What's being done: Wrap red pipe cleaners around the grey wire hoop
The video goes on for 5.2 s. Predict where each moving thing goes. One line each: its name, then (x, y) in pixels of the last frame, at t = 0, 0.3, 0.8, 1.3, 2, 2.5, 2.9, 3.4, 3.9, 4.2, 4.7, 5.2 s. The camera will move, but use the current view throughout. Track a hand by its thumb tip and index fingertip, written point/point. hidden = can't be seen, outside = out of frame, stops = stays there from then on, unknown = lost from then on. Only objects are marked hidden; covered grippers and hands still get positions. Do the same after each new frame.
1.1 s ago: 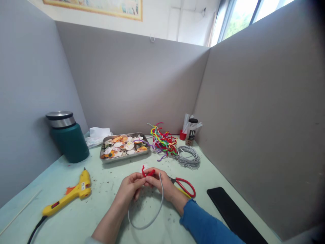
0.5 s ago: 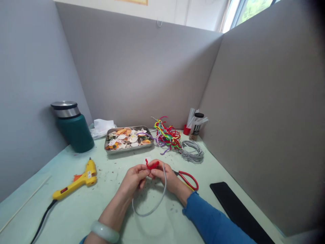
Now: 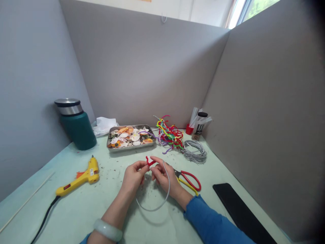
grey wire hoop: (155, 209) (158, 209) (158, 208) (158, 208) (160, 210) (160, 220) (162, 219) (160, 214) stops
red pipe cleaner: (151, 163) (153, 162) (152, 161) (153, 161) (157, 163) (160, 170) (159, 169) (156, 165) stops
left hand: (151, 165)/(149, 167) (152, 165)/(151, 166) (151, 164)/(151, 164) (152, 164)/(151, 164) (154, 165)/(152, 165) (157, 170)/(154, 172) (155, 170)/(156, 173) (153, 167)/(152, 167) stops
right hand: (152, 169)/(150, 159) (151, 173)/(148, 168) (152, 172)/(148, 171) (152, 169)/(153, 166) (156, 166)/(153, 167) (156, 166)/(154, 166) (156, 166)/(153, 162) (154, 168)/(154, 166) stops

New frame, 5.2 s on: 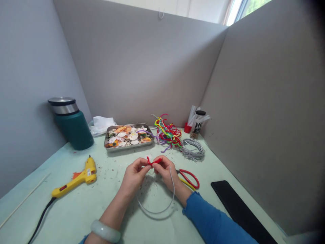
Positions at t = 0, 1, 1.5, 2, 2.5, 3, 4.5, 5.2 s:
grey wire hoop: (160, 212) (160, 212) (143, 182) (144, 181) (154, 204) (148, 193) (157, 208) (161, 209)
right hand: (153, 164)/(155, 164) (153, 165)/(153, 165) (156, 161)/(154, 157) (157, 160)/(156, 161) (156, 161)/(154, 159) (158, 161)/(154, 157) (158, 159)/(156, 157) (158, 158)/(157, 158)

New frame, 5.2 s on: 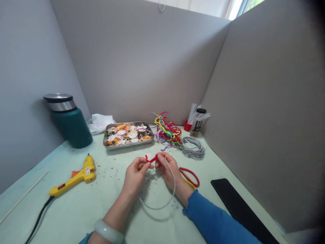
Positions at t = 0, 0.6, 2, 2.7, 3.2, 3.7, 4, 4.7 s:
left hand: (152, 162)/(148, 163) (153, 162)/(153, 165) (154, 162)/(153, 163) (153, 162)/(154, 156) (152, 161)/(153, 157) stops

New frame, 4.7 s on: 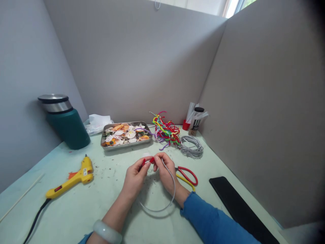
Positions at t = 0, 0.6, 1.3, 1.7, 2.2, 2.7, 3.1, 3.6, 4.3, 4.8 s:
grey wire hoop: (160, 210) (161, 211) (162, 213) (162, 215) (163, 217) (163, 216) (163, 215) (161, 217) stops
right hand: (156, 157)/(154, 160) (155, 158)/(154, 160) (155, 160)/(155, 161) (156, 160)/(156, 161) (155, 161)/(155, 162) (155, 161)/(154, 162) (155, 161)/(154, 161) (153, 163)/(151, 164) (152, 163)/(150, 163) (154, 159)/(152, 159)

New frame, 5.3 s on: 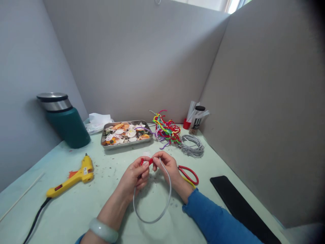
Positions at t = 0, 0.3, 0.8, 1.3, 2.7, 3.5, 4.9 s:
grey wire hoop: (155, 221) (159, 218) (156, 222) (159, 215) (161, 213) (159, 209) (159, 215)
left hand: (150, 162)/(151, 161) (150, 162)/(151, 161) (151, 163)/(152, 163) (151, 161)/(151, 162) (152, 160)/(150, 160) (151, 161)/(150, 165) (146, 158)/(145, 169)

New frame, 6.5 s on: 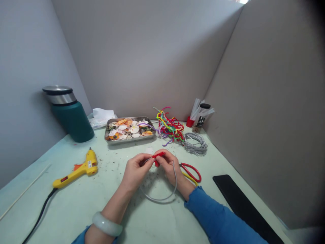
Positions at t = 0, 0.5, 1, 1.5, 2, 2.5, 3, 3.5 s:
left hand: (154, 160)/(155, 159) (152, 157)/(152, 156) (153, 156)/(150, 159) (154, 158)/(150, 164) (153, 159)/(152, 162) (154, 158)/(152, 159) stops

